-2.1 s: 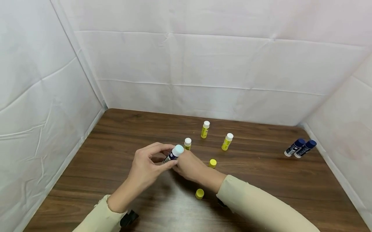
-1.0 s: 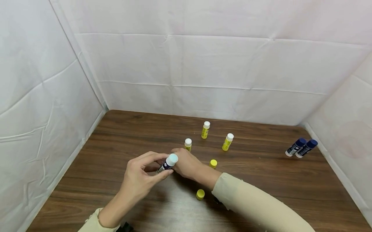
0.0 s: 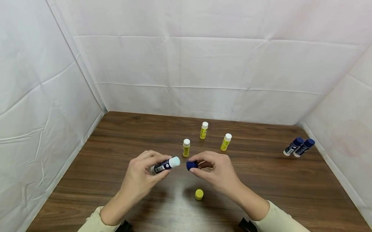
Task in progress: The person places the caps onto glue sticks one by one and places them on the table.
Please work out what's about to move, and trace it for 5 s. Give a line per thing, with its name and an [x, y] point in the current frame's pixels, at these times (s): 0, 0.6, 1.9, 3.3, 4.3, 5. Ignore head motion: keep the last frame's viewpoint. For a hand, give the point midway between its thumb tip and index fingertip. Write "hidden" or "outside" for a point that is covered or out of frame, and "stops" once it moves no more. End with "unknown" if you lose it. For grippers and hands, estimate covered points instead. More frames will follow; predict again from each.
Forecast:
blue glue stick: [165, 166] [169, 167] [179, 171] [186, 172] [188, 172] [189, 171]
blue glue stick cap: [192, 166] [202, 169] [198, 173] stops
left hand: [173, 163] [175, 164] [184, 168] [191, 168] [195, 168] [196, 168]
right hand: [191, 164] [202, 167] [199, 172] stops

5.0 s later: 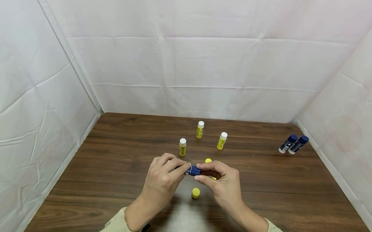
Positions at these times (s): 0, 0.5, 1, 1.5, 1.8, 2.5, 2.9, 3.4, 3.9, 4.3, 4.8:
blue glue stick: [185, 170] [185, 170] [188, 169] [208, 162] [236, 155] [272, 147] [274, 146] [276, 146] [276, 146] [276, 145] [279, 144]
blue glue stick cap: [196, 171] [196, 170] [201, 169] [225, 163] [248, 153] [278, 139] [280, 138] [281, 138] [281, 139] [281, 138] [284, 138]
left hand: [191, 167] [191, 166] [188, 165] [182, 162] [179, 164] [177, 167] [176, 168] [177, 167] [177, 167] [177, 166] [180, 154]
right hand: [197, 170] [197, 169] [203, 168] [226, 160] [247, 152] [274, 137] [276, 136] [278, 135] [279, 135] [277, 137] [251, 151]

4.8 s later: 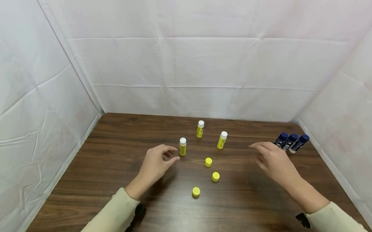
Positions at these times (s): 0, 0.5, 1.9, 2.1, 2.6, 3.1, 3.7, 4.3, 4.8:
yellow glue stick: [183, 147] [183, 147] [183, 147] [184, 146] [187, 146] [181, 157] [176, 166] stops
left hand: [180, 154] [181, 148] [187, 147] [188, 147] [190, 148] [184, 158] [178, 167] [175, 169] [175, 168]
right hand: [251, 151] [231, 164] [217, 176] [217, 175] [217, 170] [213, 170] [211, 174] stops

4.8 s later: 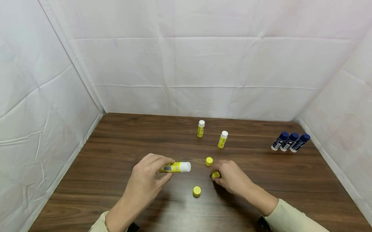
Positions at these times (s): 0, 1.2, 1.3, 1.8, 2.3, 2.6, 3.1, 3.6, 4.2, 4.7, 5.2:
yellow glue stick: [176, 167] [180, 164] [180, 164] [181, 164] [187, 165] [190, 165] [192, 166] [194, 166] [195, 167] stops
yellow glue stick cap: [216, 175] [219, 166] [219, 166] [219, 166] [211, 166] stops
left hand: [176, 167] [180, 163] [180, 163] [181, 163] [187, 164] [189, 165] [193, 165] [194, 165] stops
right hand: [213, 174] [218, 165] [219, 165] [220, 165] [212, 166] stops

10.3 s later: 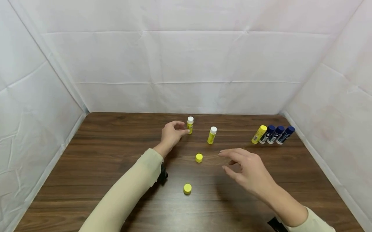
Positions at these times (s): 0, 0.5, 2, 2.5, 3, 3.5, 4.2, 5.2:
yellow glue stick: [190, 126] [190, 125] [190, 126] [174, 144] [165, 155] [163, 164] [163, 164] [172, 168]
yellow glue stick cap: [187, 189] [187, 189] [187, 189] [187, 189] [187, 189] [186, 187] [187, 179] [190, 169]
left hand: [189, 127] [193, 124] [195, 125] [181, 143] [170, 152] [166, 160] [165, 160] [173, 164]
right hand: [221, 160] [210, 169] [199, 170] [190, 172] [183, 182] [185, 188] [186, 180] [192, 168]

